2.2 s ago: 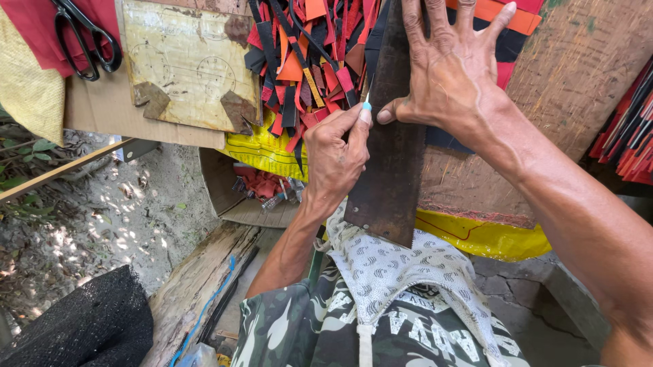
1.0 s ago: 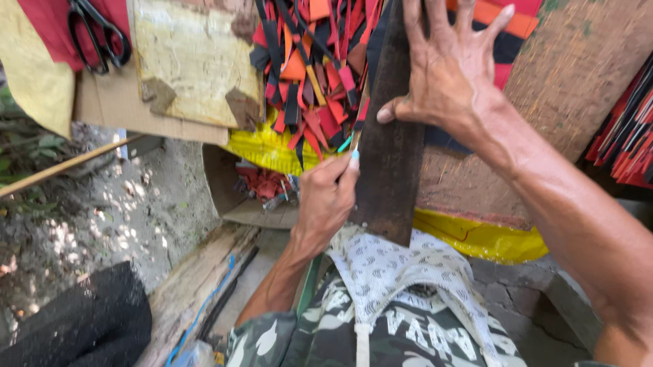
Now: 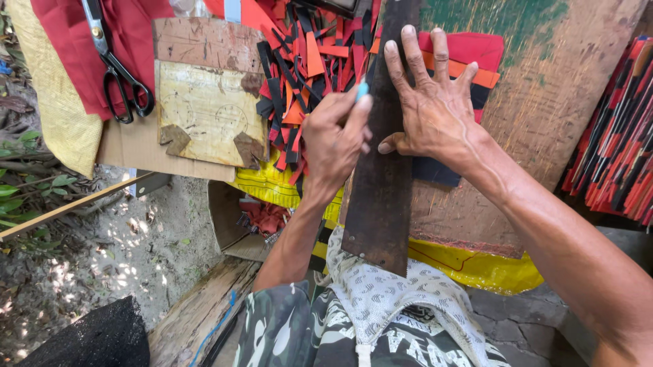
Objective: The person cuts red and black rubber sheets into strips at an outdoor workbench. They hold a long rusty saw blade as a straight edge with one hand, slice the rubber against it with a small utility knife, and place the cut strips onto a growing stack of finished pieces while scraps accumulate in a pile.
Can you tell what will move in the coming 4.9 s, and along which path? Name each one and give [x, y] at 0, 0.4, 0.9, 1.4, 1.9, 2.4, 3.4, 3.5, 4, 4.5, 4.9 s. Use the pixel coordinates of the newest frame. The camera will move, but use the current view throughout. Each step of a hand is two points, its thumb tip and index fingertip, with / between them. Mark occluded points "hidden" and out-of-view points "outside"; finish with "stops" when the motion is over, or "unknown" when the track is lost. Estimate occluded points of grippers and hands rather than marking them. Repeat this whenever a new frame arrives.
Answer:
small blue utility knife: [362, 91] [376, 54] [377, 52] [377, 52] [375, 62] [367, 105] [306, 75] [318, 74] [376, 55] [376, 56] [362, 88]
left hand: [365, 102]/[367, 88] [376, 60]/[379, 48] [377, 51]/[383, 61] [378, 51]/[377, 73] [375, 64]/[371, 86] [365, 112]/[360, 124] [319, 74]/[311, 55] [332, 70]/[326, 65] [375, 61]/[380, 49] [379, 50]/[379, 63] [361, 84]/[361, 80]
right hand: [381, 155]/[391, 43] [386, 148]/[390, 44] [386, 149]/[392, 42] [388, 148]/[391, 39] [387, 150]/[391, 39] [387, 147]/[391, 38] [384, 149]/[391, 38] [386, 149]/[391, 39] [391, 139]/[390, 38] stops

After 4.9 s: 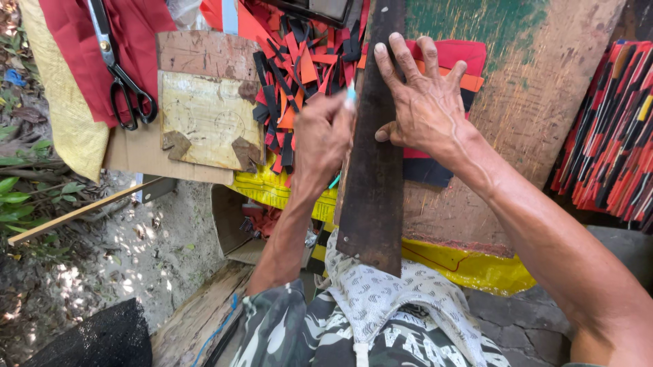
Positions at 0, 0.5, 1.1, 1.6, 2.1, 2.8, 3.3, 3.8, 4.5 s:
long rusty saw blade: [375, 124] [378, 128] [379, 130] [334, 126] [336, 123] [324, 105] [338, 108] [369, 115] [322, 93]
small blue utility knife: [351, 94] [274, 78] [322, 231] [271, 227] [286, 201] [283, 193] [288, 188] [299, 181] [264, 191]
red and black patchwork sheet with orange stripe: [436, 108] [431, 112] [439, 105] [647, 132] outside outside stops
red and black patchwork sheet with brown stripe: hidden hidden hidden hidden outside outside outside outside [462, 87]
left hand: [350, 90]/[351, 86] [289, 70]/[279, 56] [345, 242]/[335, 219] [289, 228]/[284, 210] [308, 203]/[303, 197] [303, 191]/[302, 179] [306, 188]/[301, 180] [317, 185]/[321, 179] [285, 192]/[280, 180]
right hand: [381, 141]/[379, 43] [419, 138]/[470, 83] [458, 119]/[460, 115] outside outside outside outside outside [481, 145]/[486, 110]

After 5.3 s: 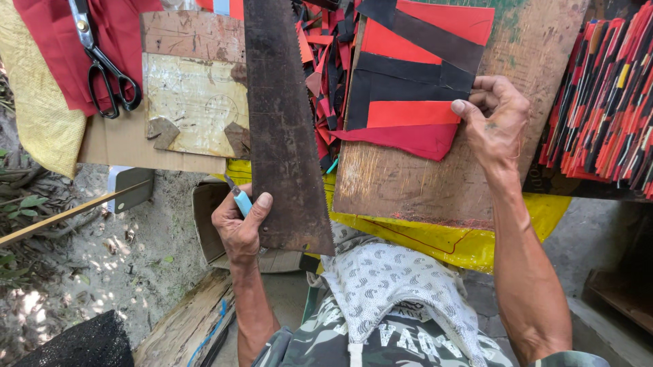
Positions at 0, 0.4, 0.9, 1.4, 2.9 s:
long rusty saw blade: [281, 110] [280, 111] [284, 112] [378, 132] [372, 124]
small blue utility knife: [242, 201] [242, 201] [245, 201] [328, 207] [323, 217]
left hand: [267, 196]/[263, 185] [266, 197]/[264, 186] [268, 198]/[267, 189] [348, 204]/[348, 206] [339, 209]/[334, 233]
right hand: [458, 104]/[469, 85] [451, 100]/[461, 79] [451, 102]/[463, 81] [398, 65]/[417, 21] [376, 71]/[380, 21]

